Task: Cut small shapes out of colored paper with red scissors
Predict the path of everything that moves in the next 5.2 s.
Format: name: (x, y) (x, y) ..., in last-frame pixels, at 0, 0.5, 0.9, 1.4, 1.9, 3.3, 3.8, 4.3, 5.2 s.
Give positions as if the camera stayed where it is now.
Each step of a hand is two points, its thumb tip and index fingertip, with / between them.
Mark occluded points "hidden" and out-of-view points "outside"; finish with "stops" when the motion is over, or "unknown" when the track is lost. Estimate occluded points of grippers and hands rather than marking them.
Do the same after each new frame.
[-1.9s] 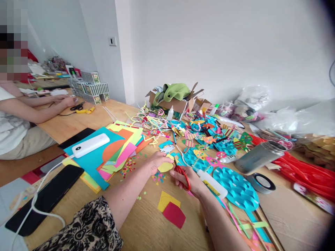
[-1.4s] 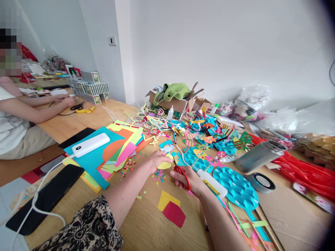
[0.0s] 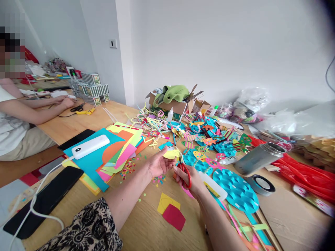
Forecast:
left hand: (168, 146)/(174, 156) (176, 156)/(175, 157) (177, 158)/(174, 158) (176, 159)/(173, 160) stops

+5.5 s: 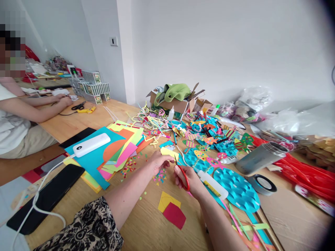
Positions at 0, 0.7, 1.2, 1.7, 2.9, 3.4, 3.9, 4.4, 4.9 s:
pale yellow paper piece: (169, 153) (169, 153) (170, 155) (172, 160) (171, 165) stops
left hand: (175, 159)/(173, 159) (175, 159)/(173, 160) (174, 154)/(169, 151) (175, 159)/(172, 155) (177, 160)/(171, 161) stops
right hand: (171, 167)/(176, 179) (171, 167)/(176, 179) (171, 167)/(177, 180) (177, 163)/(176, 176) (176, 165)/(174, 178) (175, 165)/(175, 178) (173, 167)/(176, 179) stops

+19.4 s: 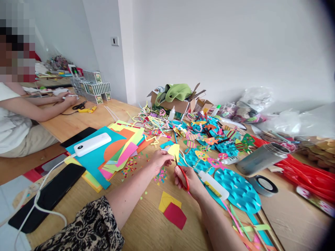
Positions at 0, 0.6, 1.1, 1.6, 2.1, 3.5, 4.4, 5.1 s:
left hand: (175, 158)/(173, 159) (176, 159)/(173, 160) (176, 159)/(173, 160) (177, 160)/(174, 161) (176, 159)/(173, 160) (177, 160)/(173, 160) (173, 154)/(168, 152) (176, 159)/(173, 152)
right hand: (171, 167)/(176, 179) (172, 167)/(176, 178) (171, 168)/(176, 179) (172, 168)/(176, 179) (172, 167)/(176, 178) (174, 166)/(176, 179) (176, 164)/(174, 177) (179, 162)/(175, 174)

